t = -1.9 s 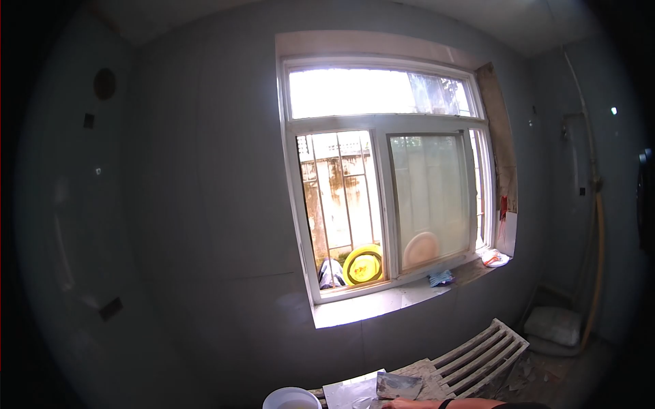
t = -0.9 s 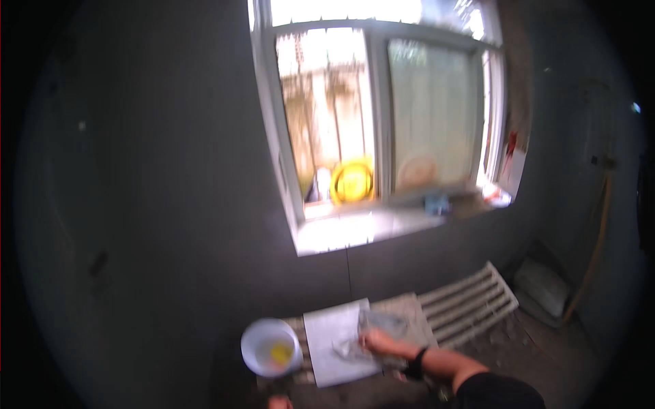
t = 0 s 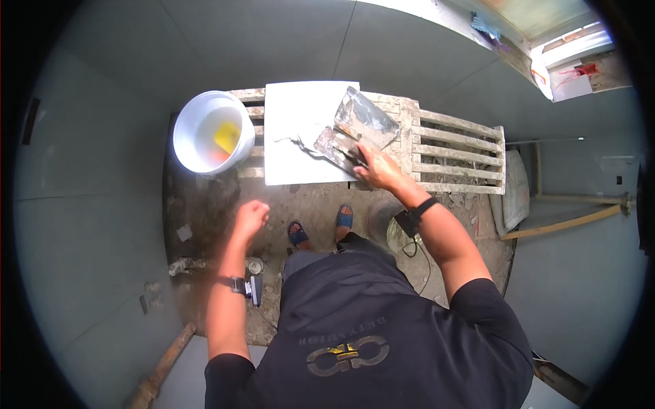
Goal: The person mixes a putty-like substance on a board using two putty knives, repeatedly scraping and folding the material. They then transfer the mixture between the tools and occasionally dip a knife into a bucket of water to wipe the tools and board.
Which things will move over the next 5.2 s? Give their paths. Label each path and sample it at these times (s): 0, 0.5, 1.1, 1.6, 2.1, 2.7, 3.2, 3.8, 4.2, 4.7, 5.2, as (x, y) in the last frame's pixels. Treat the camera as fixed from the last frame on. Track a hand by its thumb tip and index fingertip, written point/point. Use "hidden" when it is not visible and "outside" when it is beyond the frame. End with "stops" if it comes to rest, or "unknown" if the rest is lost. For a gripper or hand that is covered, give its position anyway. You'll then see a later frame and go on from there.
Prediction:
long steel trowel with handle: (350, 156) (360, 158) (364, 161) (376, 174) (338, 153) (312, 136) (311, 142) (321, 152) (352, 162) (329, 157) (329, 144)
wide steel putty scraper: (365, 119) (365, 119) (368, 88) (290, 187) (300, 169) (299, 175) (297, 173) (296, 173) (294, 175) (293, 182) (291, 181)
lump of white putty: (305, 145) (305, 145) (305, 145) (305, 145) (302, 139) (282, 147) (275, 147) (281, 146) (289, 148) (290, 137) (285, 134)
left hand: (267, 206)/(267, 211) (336, 116)/(330, 114) (358, 83)/(350, 75) (260, 162)/(264, 156) (266, 153)/(269, 155) (271, 162)/(267, 158) stops
right hand: (359, 166)/(359, 145) (360, 170)/(361, 154) (363, 168)/(366, 155) (381, 164)/(370, 165) (344, 145)/(338, 149) (324, 131)/(312, 114) (322, 136)/(307, 122) (337, 148)/(324, 131) (357, 150)/(352, 152) (335, 150)/(323, 153) (337, 134)/(336, 129)

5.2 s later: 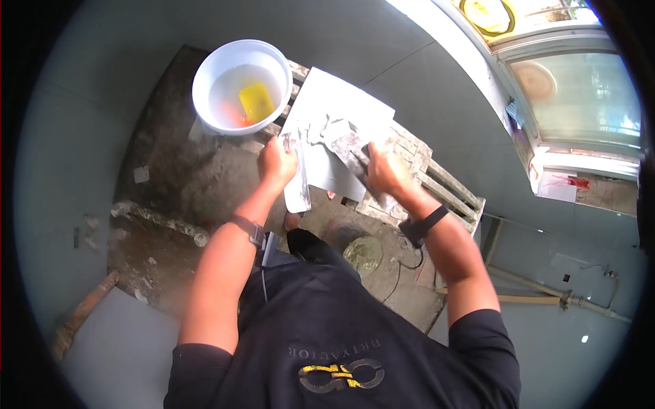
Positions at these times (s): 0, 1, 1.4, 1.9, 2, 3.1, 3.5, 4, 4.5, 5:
long steel trowel with handle: (358, 161) (390, 172) (376, 151) (360, 170) (360, 171) (388, 181) (420, 195) (425, 220) (421, 211) (417, 207)
wide steel putty scraper: (296, 176) (291, 174) (295, 174) (335, 153) (342, 145) (352, 152) (357, 140) (369, 128) (376, 139) (379, 156)
left hand: (288, 147)/(283, 143) (284, 152)/(279, 148) (286, 152)/(281, 147) (329, 151)/(327, 143) (337, 157)/(338, 151) (335, 179)/(350, 173) (347, 156)/(363, 153) (354, 154)/(367, 151) (361, 166)/(374, 163) (365, 183)/(379, 179)
right hand: (372, 155)/(372, 149) (395, 159)/(389, 163) (373, 141)/(364, 145) (372, 165)/(370, 169) (372, 165)/(370, 170) (400, 171)/(399, 176) (433, 188)/(429, 187) (430, 212)/(407, 213) (425, 209)/(401, 213) (423, 202)/(400, 203)

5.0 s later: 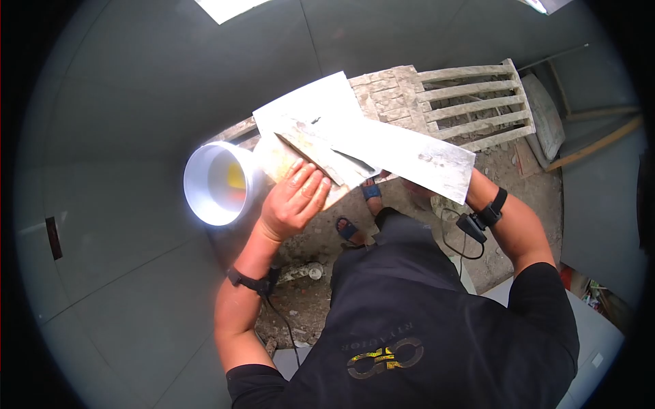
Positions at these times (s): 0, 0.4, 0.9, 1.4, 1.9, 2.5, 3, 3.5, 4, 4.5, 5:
long steel trowel with handle: (407, 155) (404, 133) (404, 158) (497, 250) (511, 217) (397, 169) (361, 157) (372, 159) (326, 166) (306, 169) (342, 98)
wide steel putty scraper: (310, 164) (334, 184) (277, 138) (271, 135) (273, 128) (253, 166) (274, 176) (288, 221) (292, 211) stops
lump of white putty: (308, 149) (308, 149) (308, 149) (308, 149) (308, 149) (308, 149) (308, 149) (308, 149) (299, 158) (297, 163) (311, 145)
left hand: (320, 193)/(326, 182) (334, 223)/(343, 210) (261, 161)/(256, 149) (249, 141)/(247, 127) (247, 132)/(245, 120) (225, 178)/(215, 163) (260, 186)/(256, 174) (269, 215)/(268, 211) (271, 204)/(270, 204) stops
right hand: (408, 147)/(389, 165) (398, 129)/(380, 145) (430, 149)/(419, 131) (507, 241)/(501, 243) (516, 221)/(509, 218) (381, 154)/(363, 152) (366, 139)/(347, 141) (357, 152)/(341, 147) (328, 150)/(319, 134) (310, 158)/(293, 151) (349, 88)/(345, 94)

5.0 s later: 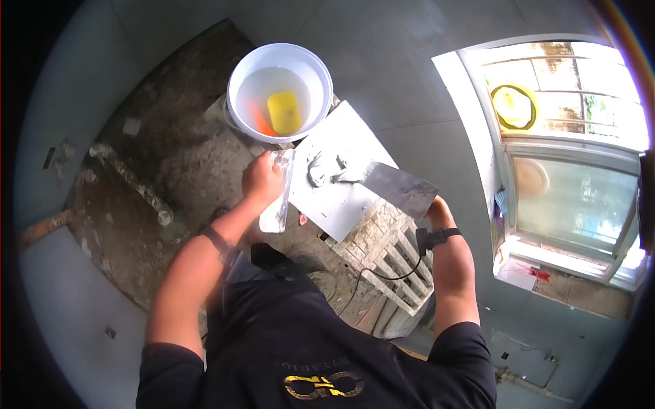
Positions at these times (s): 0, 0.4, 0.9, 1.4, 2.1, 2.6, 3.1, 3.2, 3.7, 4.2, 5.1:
long steel trowel with handle: (397, 189) (385, 158) (346, 182) (340, 171) (345, 202) (355, 245) (345, 226) (358, 233) (359, 222) (339, 244) (351, 218)
wide steel putty scraper: (277, 192) (280, 191) (279, 192) (272, 200) (273, 193) (277, 189) (268, 196) (268, 194) (263, 200) (269, 195) (272, 202)
lump of white putty: (330, 169) (329, 164) (316, 169) (316, 167) (317, 174) (329, 182) (346, 183) (352, 192) (343, 186) stops
right hand: (409, 193)/(401, 191) (405, 146)/(397, 147) (361, 174)/(356, 154) (347, 147)/(349, 142) (359, 199)/(357, 179) (356, 241)/(341, 240) (360, 227)/(362, 224) (366, 234)/(374, 226) (377, 215)/(366, 209) (350, 239)/(339, 239) (353, 219)/(354, 212)

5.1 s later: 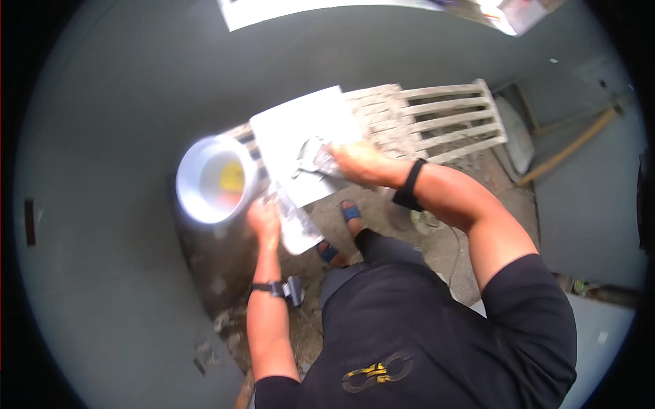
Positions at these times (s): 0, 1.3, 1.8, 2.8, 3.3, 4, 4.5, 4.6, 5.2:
long steel trowel with handle: (338, 164) (328, 169) (327, 160) (334, 198) (318, 165) (321, 153) (371, 136) (358, 133) (334, 150)
lump of white putty: (310, 156) (305, 150) (298, 153) (302, 148) (288, 144) (283, 151) (300, 144) (298, 146) (292, 151)
right hand: (339, 162)/(335, 158) (335, 167)/(332, 172) (328, 150)/(329, 146) (333, 190)/(323, 196) (323, 151)/(329, 149) (319, 138)/(320, 136) (360, 116)/(355, 127) (347, 114)/(344, 126) (335, 138)/(336, 135)

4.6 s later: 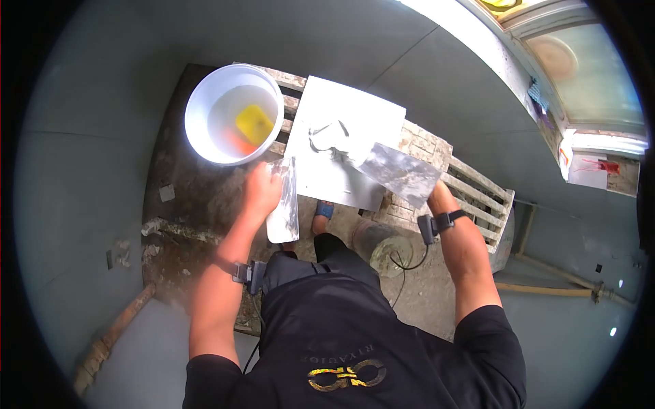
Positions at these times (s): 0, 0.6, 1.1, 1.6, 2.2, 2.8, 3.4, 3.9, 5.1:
long steel trowel with handle: (398, 173) (369, 175) (385, 175) (411, 126) (365, 133) (351, 157) (338, 167) (354, 181) (384, 190)
wide steel putty scraper: (283, 201) (283, 204) (281, 206) (280, 203) (282, 200) (278, 212) (275, 214) (275, 213) (283, 206)
lump of white putty: (336, 141) (329, 146) (323, 145) (340, 138) (317, 146) (309, 152) (302, 161) (315, 149) (319, 156)
right hand: (402, 149)/(391, 156) (378, 166)/(381, 163) (380, 153)/(384, 148) (422, 118)/(416, 117) (360, 116)/(364, 113) (350, 131)/(347, 119) (331, 146)/(334, 135) (365, 174)/(358, 154) (375, 166)/(377, 156)

